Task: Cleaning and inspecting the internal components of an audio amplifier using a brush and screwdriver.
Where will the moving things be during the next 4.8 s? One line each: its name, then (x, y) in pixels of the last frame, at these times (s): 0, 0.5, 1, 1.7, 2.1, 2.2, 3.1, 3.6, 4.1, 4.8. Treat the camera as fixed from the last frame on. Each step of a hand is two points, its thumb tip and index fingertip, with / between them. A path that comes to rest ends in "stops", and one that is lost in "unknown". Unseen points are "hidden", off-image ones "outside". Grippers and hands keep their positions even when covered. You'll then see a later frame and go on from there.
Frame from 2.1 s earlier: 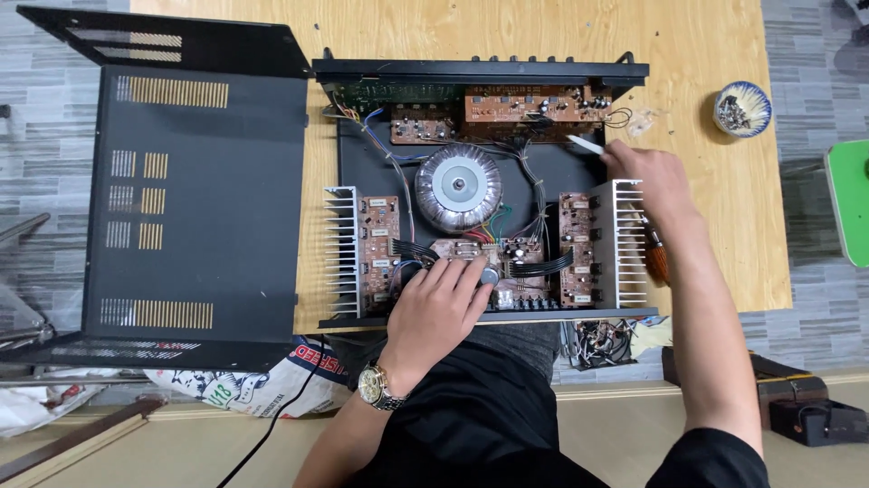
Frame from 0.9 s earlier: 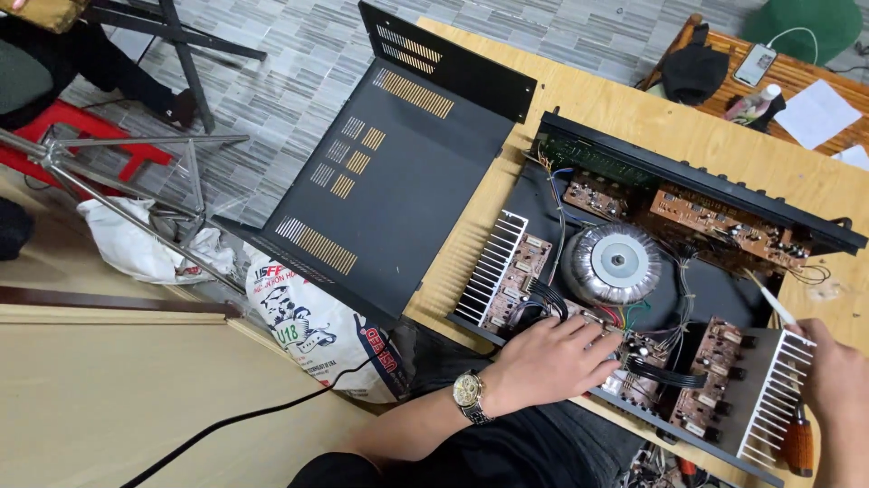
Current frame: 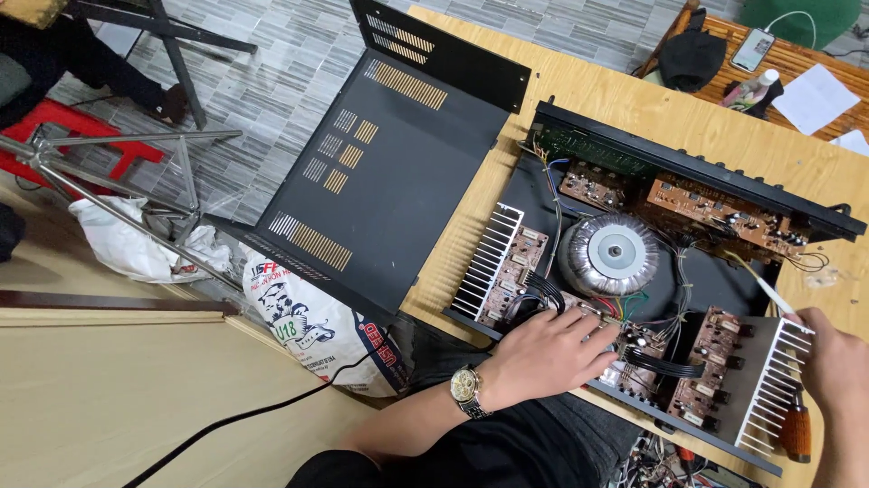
toothbrush with white handle and yellow head: (763, 285) (741, 263) (752, 272) (761, 282) (739, 263) (746, 275) (769, 291) (694, 374) (568, 330) (434, 203)
left hand: (613, 356)/(614, 328) (611, 358)/(613, 327) (613, 360)/(614, 327) (616, 358)/(619, 324) (616, 361)/(618, 332) (617, 360)/(618, 332) (617, 355)/(618, 325) (618, 371)/(621, 339) (603, 346)/(596, 347) (427, 225)/(419, 225)
right hand: (795, 327)/(796, 324) (768, 295)/(781, 311) (782, 310)/(789, 325) (801, 337)/(795, 331) (771, 297)/(779, 303) (780, 331)/(786, 317) (807, 330)/(826, 344) (716, 417)/(713, 411) (591, 360)/(588, 358) (605, 361)/(618, 352)

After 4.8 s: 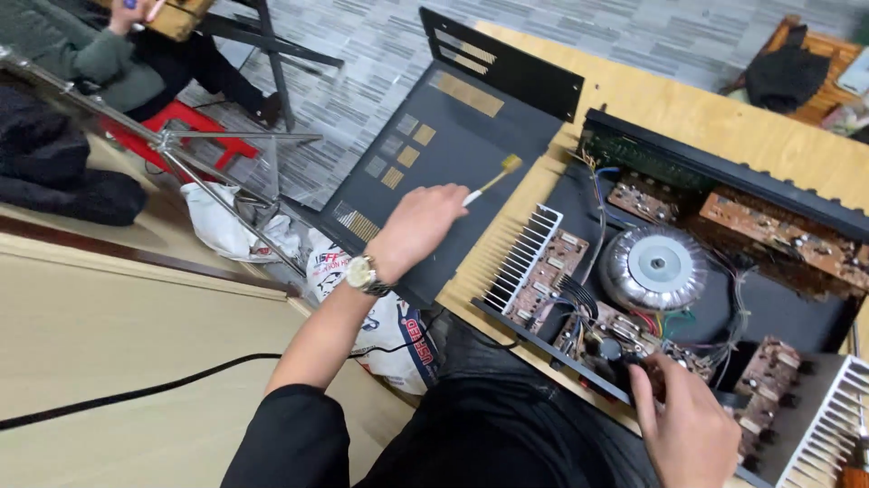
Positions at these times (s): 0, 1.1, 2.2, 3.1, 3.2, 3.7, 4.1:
toothbrush with white handle and yellow head: (478, 194) (578, 169) (583, 175) (589, 176) (588, 176) (585, 192) (589, 172)
left hand: (469, 214)/(462, 213) (575, 172)/(559, 172) (565, 175)/(562, 175) (583, 179)/(572, 174) (583, 181)/(572, 175) (577, 193)/(564, 187) (571, 180)/(578, 172)

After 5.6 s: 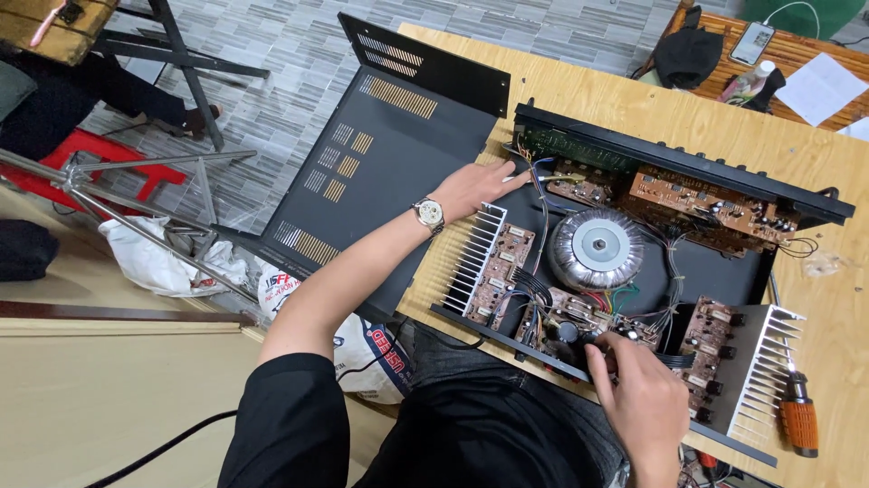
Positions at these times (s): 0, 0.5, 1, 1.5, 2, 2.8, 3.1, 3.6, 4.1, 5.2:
toothbrush with white handle and yellow head: (538, 178) (525, 185) (525, 181) (542, 175) (531, 178) (531, 181) (528, 186) (543, 184) (532, 188) (569, 175)
left hand: (474, 180)/(529, 170) (469, 180)/(518, 173) (469, 182)/(509, 171) (481, 185)/(516, 171) (476, 178)/(517, 169) (473, 180)/(519, 172) (481, 188)/(511, 177) (496, 184)/(524, 175) (485, 183)/(521, 175) (532, 171)/(544, 165)

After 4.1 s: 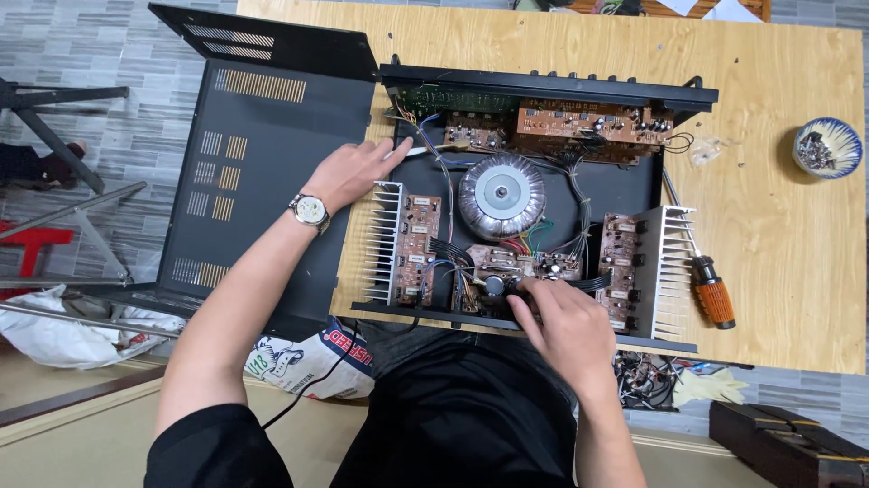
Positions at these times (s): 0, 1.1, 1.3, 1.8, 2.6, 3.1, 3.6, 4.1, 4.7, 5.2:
toothbrush with white handle and yellow head: (425, 149) (452, 128) (470, 126) (452, 124) (416, 116) (471, 122) (459, 121) (461, 122) (459, 129) (470, 130)
left hand: (376, 157)/(409, 139) (414, 133)/(425, 124) (437, 128)/(454, 121) (423, 132)/(438, 121) (388, 129)/(402, 115) (438, 124)/(462, 120) (420, 127)/(449, 119) (425, 125)/(453, 117) (419, 126)/(442, 133) (438, 128)/(455, 130)

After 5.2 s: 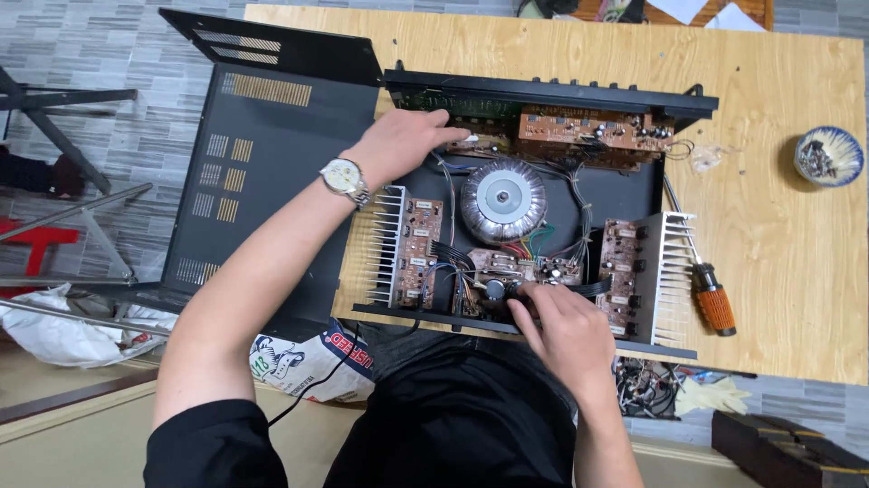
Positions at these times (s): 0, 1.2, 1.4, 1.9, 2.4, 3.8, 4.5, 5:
toothbrush with white handle and yellow head: (474, 138) (493, 215) (571, 268) (592, 232) (576, 210) (545, 193) (539, 169) (541, 176)
left hand: (442, 137)/(459, 139) (444, 252)/(455, 245) (515, 303)/(527, 277) (557, 297)/(566, 257) (522, 295)/(525, 274) (531, 291)/(531, 270) stops
right hand: (513, 300)/(519, 292) (510, 304)/(517, 292) (523, 303)/(526, 290) (562, 267)/(566, 274) (591, 240)/(602, 240) (549, 217)/(562, 232) (557, 188)/(557, 185) (560, 190)/(565, 204)

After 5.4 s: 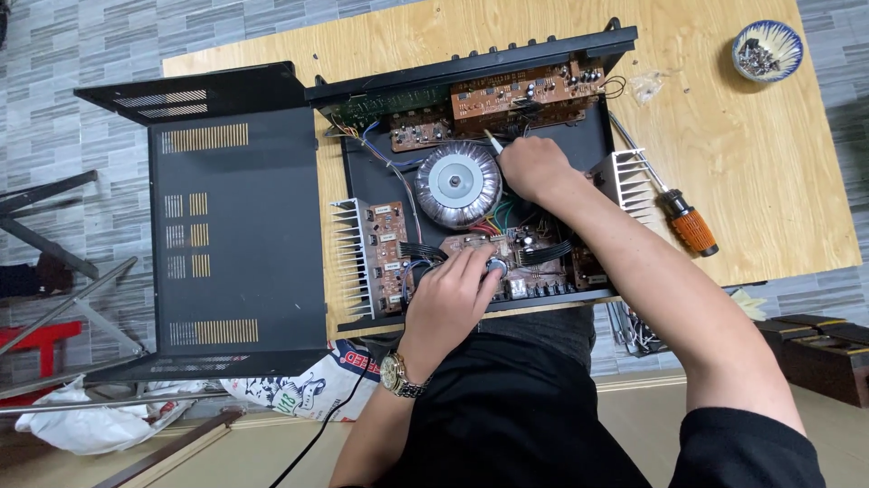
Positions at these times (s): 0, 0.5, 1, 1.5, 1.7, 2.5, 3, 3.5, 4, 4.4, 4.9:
toothbrush with white handle and yellow head: (496, 144) (505, 159) (503, 164) (509, 150) (511, 148) (519, 177) (522, 173) (482, 272) (489, 263) (469, 267) (458, 270)
left hand: (502, 272)/(496, 251) (503, 273)/(496, 251) (501, 274)/(493, 251) (494, 279)/(485, 263) (493, 279)/(486, 259) (493, 282)/(484, 264) (495, 285)/(485, 282) (478, 293)/(462, 261) (486, 273)/(486, 252) (469, 282)/(460, 282) (474, 289)/(468, 283)
right hand: (512, 160)/(523, 174) (521, 182)/(531, 196) (517, 188)/(528, 199) (525, 174)/(538, 188) (519, 170)/(534, 185) (518, 191)/(542, 200) (513, 182)/(537, 182) (505, 294)/(505, 285) (513, 279)/(500, 261) (513, 282)/(512, 287) (496, 280)/(499, 280)

